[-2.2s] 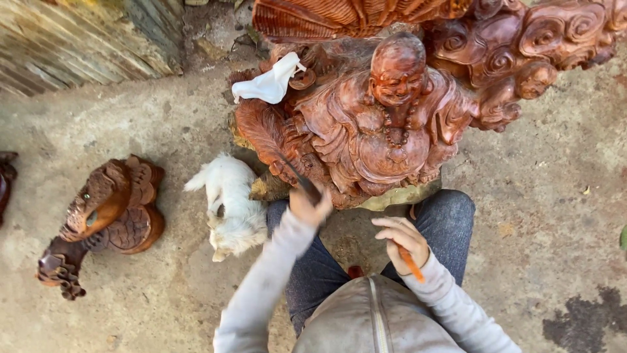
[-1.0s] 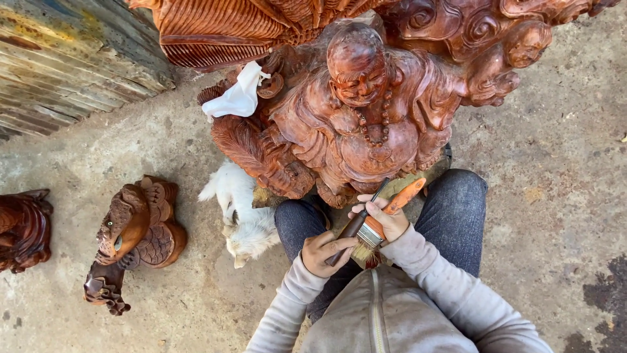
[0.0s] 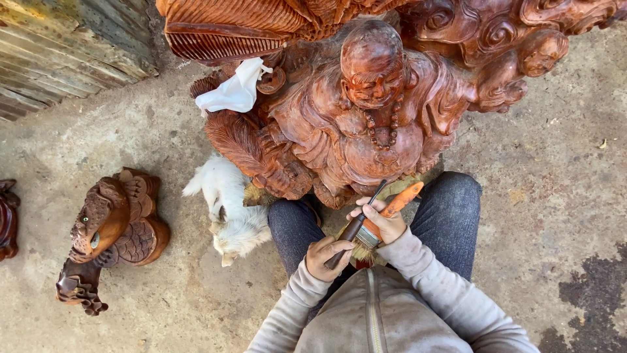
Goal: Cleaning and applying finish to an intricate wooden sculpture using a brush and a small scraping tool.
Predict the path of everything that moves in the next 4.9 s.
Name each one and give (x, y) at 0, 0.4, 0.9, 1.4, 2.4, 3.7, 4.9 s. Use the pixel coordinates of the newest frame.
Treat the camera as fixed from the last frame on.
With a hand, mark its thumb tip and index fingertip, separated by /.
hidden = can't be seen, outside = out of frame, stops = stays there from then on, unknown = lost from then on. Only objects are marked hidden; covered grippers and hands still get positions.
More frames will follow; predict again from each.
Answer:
dark wooden-handled chisel: (355, 225) (354, 223) (354, 226) (359, 226) (357, 225) hidden (245, 122)
orange-handled paintbrush: (383, 218) (379, 216) (380, 218) (385, 218) (384, 216) (502, 197) (385, 196)
left hand: (350, 251)/(352, 245) (350, 252)/(351, 247) (352, 255)/(351, 251) (357, 253)/(356, 247) (356, 252)/(355, 248) (322, 148)/(321, 115) (271, 149)/(258, 145)
right hand: (364, 208)/(358, 202) (361, 209)/(354, 204) (359, 211)/(352, 205) (364, 209)/(358, 204) (362, 208)/(357, 205) (498, 186)/(473, 180) (366, 187)/(365, 182)

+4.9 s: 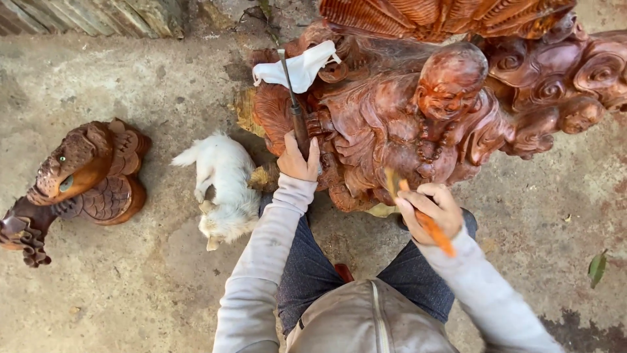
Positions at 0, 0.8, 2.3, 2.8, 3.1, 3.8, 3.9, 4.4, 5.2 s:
dark wooden-handled chisel: (296, 108) (302, 109) (304, 111) (306, 109) (307, 110) (291, 111) (290, 111) (292, 111) (283, 107)
orange-handled paintbrush: (416, 211) (398, 182) (405, 179) (404, 146) (379, 132) (360, 148) (350, 134) (363, 215) (466, 217)
left hand: (313, 140)/(300, 134) (318, 142)/(302, 133) (318, 144)/(304, 134) (320, 143)/(304, 134) (320, 143)/(305, 135) (314, 141)/(296, 132) (313, 141)/(296, 133) (313, 142)/(296, 133) (305, 137)/(286, 129)
right hand: (401, 198)/(400, 194) (363, 166)/(375, 184) (439, 234)/(400, 183) (367, 140)/(375, 155) (341, 133)/(351, 150) (334, 159)/(346, 166) (331, 166)/(344, 170) (346, 205)/(356, 215) (403, 211)/(403, 217)

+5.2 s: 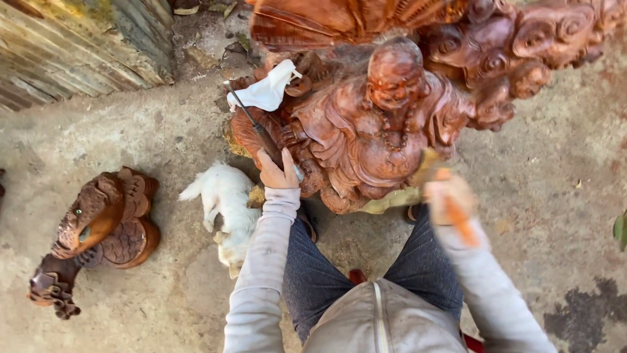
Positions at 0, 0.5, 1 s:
dark wooden-handled chisel: (258, 127) (263, 132) (298, 210)
orange-handled paintbrush: (447, 196) (389, 224) (383, 183)
left hand: (283, 151)/(265, 147) (285, 154)/(273, 152) (316, 228)/(309, 224)
right hand: (387, 202)/(389, 207) (372, 216)/(375, 217) (362, 178)/(380, 198)

